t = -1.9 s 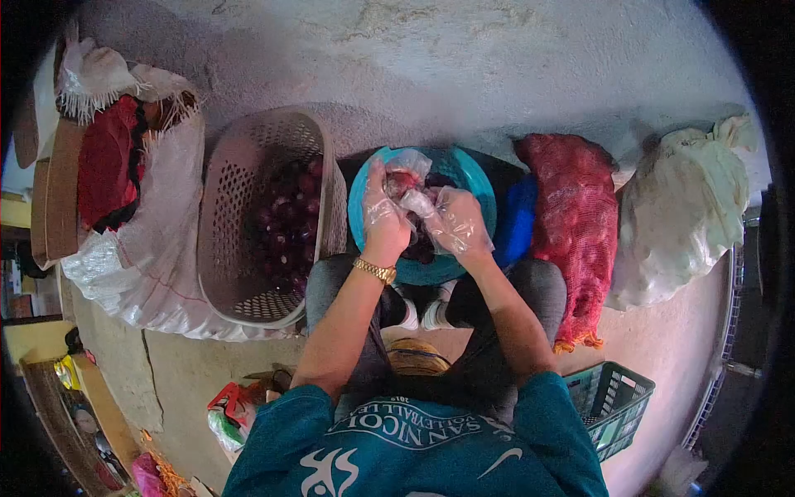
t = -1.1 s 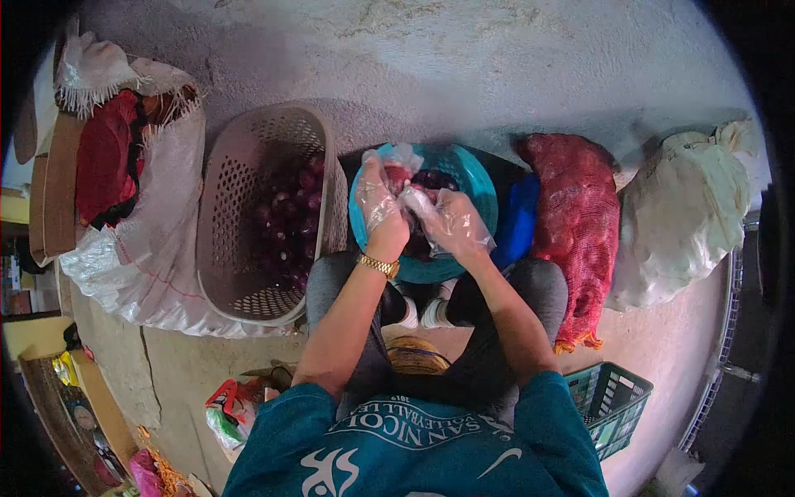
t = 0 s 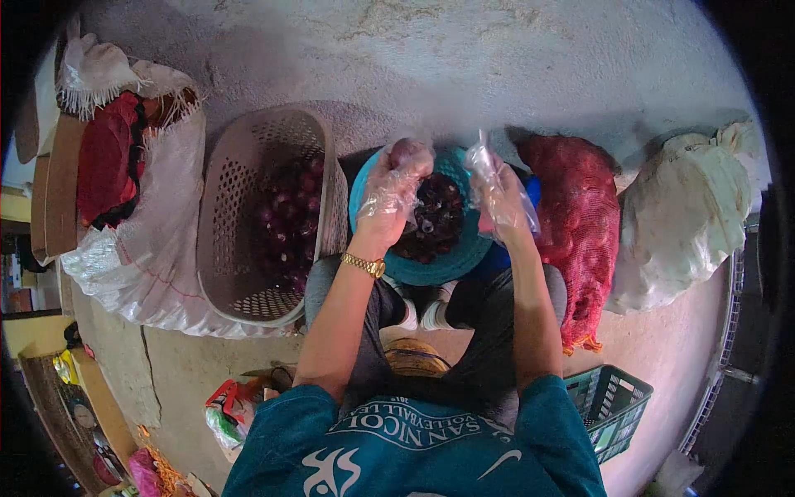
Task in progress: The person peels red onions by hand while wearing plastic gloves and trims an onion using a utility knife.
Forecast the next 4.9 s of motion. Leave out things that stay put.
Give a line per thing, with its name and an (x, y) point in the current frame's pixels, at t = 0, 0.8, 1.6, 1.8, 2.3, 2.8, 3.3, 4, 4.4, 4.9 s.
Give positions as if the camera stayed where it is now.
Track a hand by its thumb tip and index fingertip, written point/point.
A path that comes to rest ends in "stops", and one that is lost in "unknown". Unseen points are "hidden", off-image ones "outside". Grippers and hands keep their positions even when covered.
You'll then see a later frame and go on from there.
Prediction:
red onion: (406, 157) (424, 164) (432, 171) (431, 172) (436, 174) stops
small utility knife: (483, 149) (475, 151) (468, 173) stops
left hand: (419, 164)/(414, 150) (438, 182)/(433, 146) (444, 190)/(439, 144) (444, 196)/(437, 139) (445, 194)/(443, 153) (444, 187)/(444, 153) (442, 184)/(444, 152) (441, 185)/(441, 151) (442, 184)/(443, 152) (446, 191)/(448, 153)
right hand: (475, 165)/(472, 152) (466, 168)/(470, 166) (447, 200)/(480, 182) (447, 203)/(480, 186) (452, 202)/(480, 180) (452, 196)/(477, 182) (452, 195)/(471, 197) (453, 193)/(481, 185) stops

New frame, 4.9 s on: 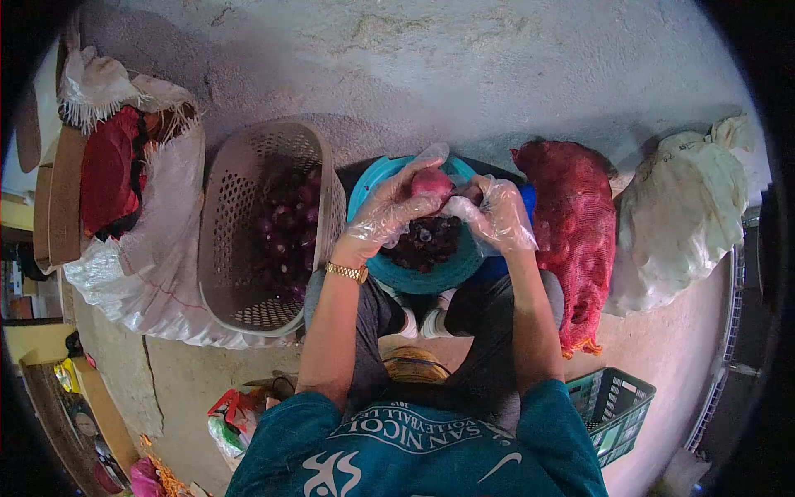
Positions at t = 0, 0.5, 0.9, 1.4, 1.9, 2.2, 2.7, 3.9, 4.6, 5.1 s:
red onion: (430, 186) (430, 184) (429, 183) (431, 183) (431, 183) (428, 179) (422, 176) (423, 186) (417, 176) (423, 178)
left hand: (438, 201)/(440, 163) (438, 199)/(440, 162) (433, 195)/(435, 160) (437, 197)/(438, 160) (437, 200)/(439, 162) (432, 194)/(433, 160) (418, 177)/(427, 152) (421, 175)/(436, 168) (405, 167)/(420, 162) (421, 172)/(426, 160)
right hand: (447, 205)/(470, 196) (447, 203)/(469, 209) (445, 205)/(474, 198) (447, 201)/(475, 194) (450, 197)/(458, 207) (445, 206)/(455, 213) (438, 206)/(471, 194) (440, 208)/(467, 198) (435, 208)/(462, 196) (430, 201)/(463, 190)

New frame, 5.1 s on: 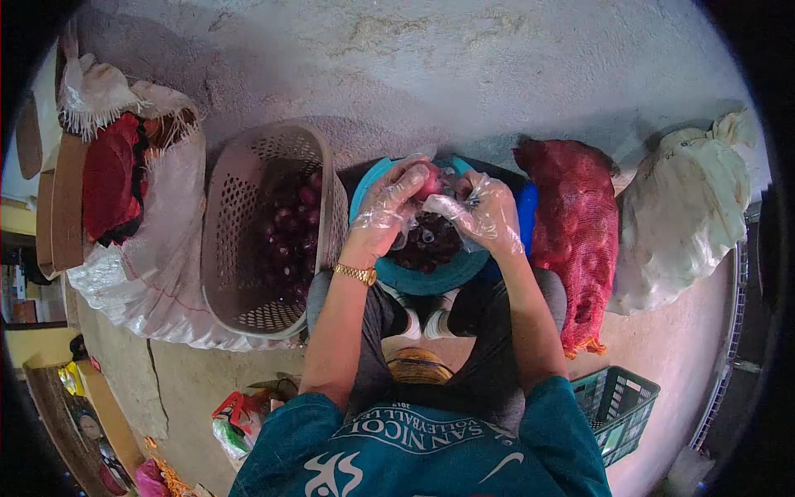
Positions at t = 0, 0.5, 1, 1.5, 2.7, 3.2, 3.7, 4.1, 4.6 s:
red onion: (422, 180) (404, 169) (430, 183) stops
left hand: (420, 174)/(426, 162) (399, 163)/(402, 150) (426, 179)/(432, 162) (428, 185)/(434, 164) (427, 184)/(432, 162) stops
right hand: (430, 203)/(464, 191) (441, 201)/(469, 190) (436, 210)/(467, 189) (447, 199)/(467, 197) (439, 204)/(466, 194) (447, 204)/(456, 207) (435, 205)/(466, 194) (435, 204)/(463, 200) (435, 210)/(468, 189)

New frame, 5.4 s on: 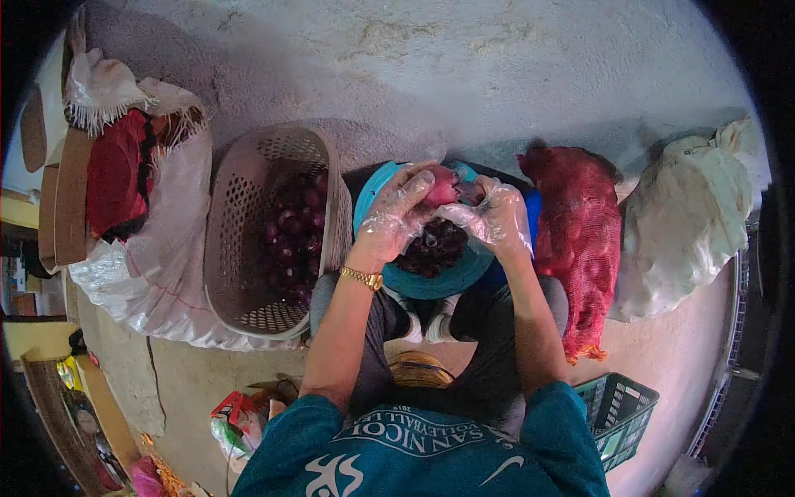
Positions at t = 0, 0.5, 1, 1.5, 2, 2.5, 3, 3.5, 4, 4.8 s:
red onion: (439, 186) (438, 185) (435, 185) (434, 185) (429, 186) (422, 180) (440, 183) stops
right hand: (444, 213)/(474, 194) (442, 210)/(468, 196) (444, 208)/(459, 216) (440, 211)/(472, 195) (442, 205)/(469, 193) (443, 206)/(475, 194) (443, 205)/(473, 191) (439, 209)/(473, 193) (442, 206)/(473, 198) (446, 207)/(467, 212)

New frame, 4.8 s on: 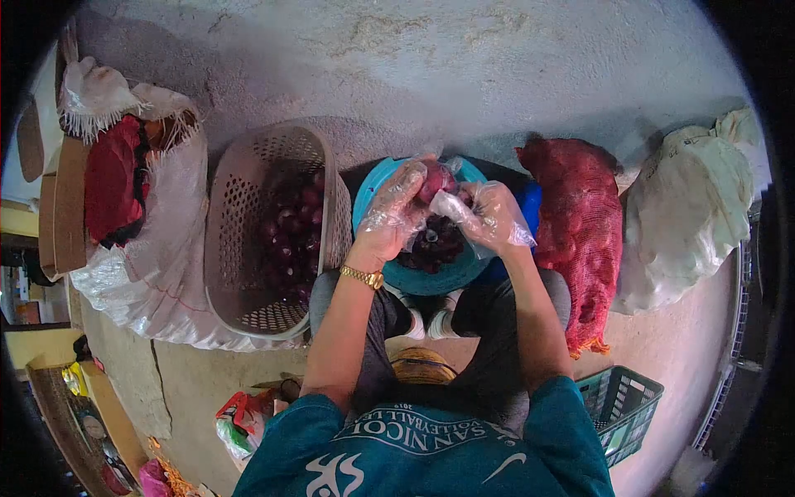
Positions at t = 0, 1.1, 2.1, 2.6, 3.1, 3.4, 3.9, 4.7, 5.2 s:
red onion: (434, 181) (429, 188) (414, 182) (428, 188) (429, 188) (427, 187) (425, 185) (426, 188) (407, 177)
small utility knife: (461, 188) (455, 184) (442, 198) (452, 185) (453, 184) (451, 187) (452, 182) (452, 187) (436, 201)
left hand: (417, 174)/(429, 159) (408, 167)/(435, 173) (396, 164)/(415, 168) (412, 172)/(427, 171) (412, 171)/(428, 169) (412, 171)/(426, 169) (407, 170)/(419, 169) (413, 174)/(422, 168) (387, 161)/(402, 162)
right hand: (443, 202)/(465, 207) (435, 215)/(470, 188) (428, 222)/(455, 205) (430, 213)/(463, 194) (434, 207)/(463, 193) (435, 206)/(456, 194) (428, 208)/(463, 191) (438, 201)/(451, 199) (430, 224)/(456, 211)

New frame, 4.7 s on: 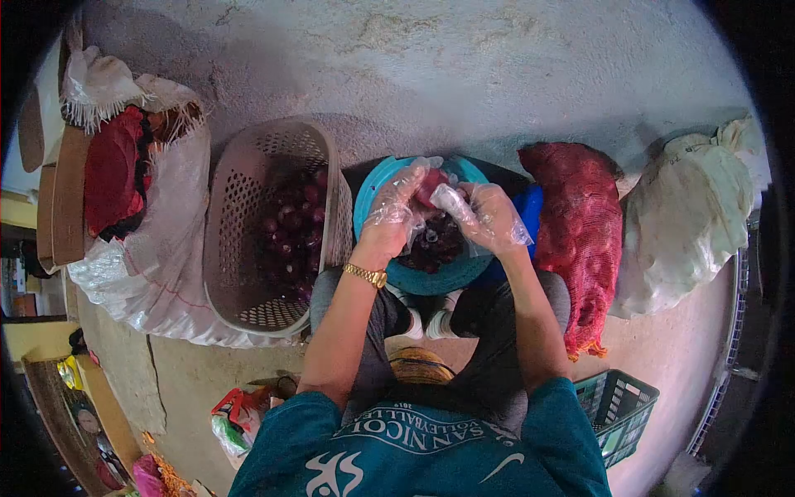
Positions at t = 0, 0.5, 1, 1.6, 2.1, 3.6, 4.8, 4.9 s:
red onion: (431, 188) (412, 176) (427, 188) (430, 192) stops
small utility knife: (457, 188) (440, 201) (455, 186) (454, 190) (452, 191) (454, 189) stops
left hand: (418, 173)/(428, 168) (393, 159)/(407, 161) (403, 158)/(431, 169) (410, 163)/(442, 177) (410, 163)/(441, 176) (415, 168)/(436, 172) stops
right hand: (443, 201)/(455, 199) (434, 224)/(459, 211) (439, 217)/(467, 185) (437, 215)/(466, 193) (442, 205)/(457, 202) (438, 210)/(463, 194) (437, 213)/(468, 185) (438, 213)/(466, 187)

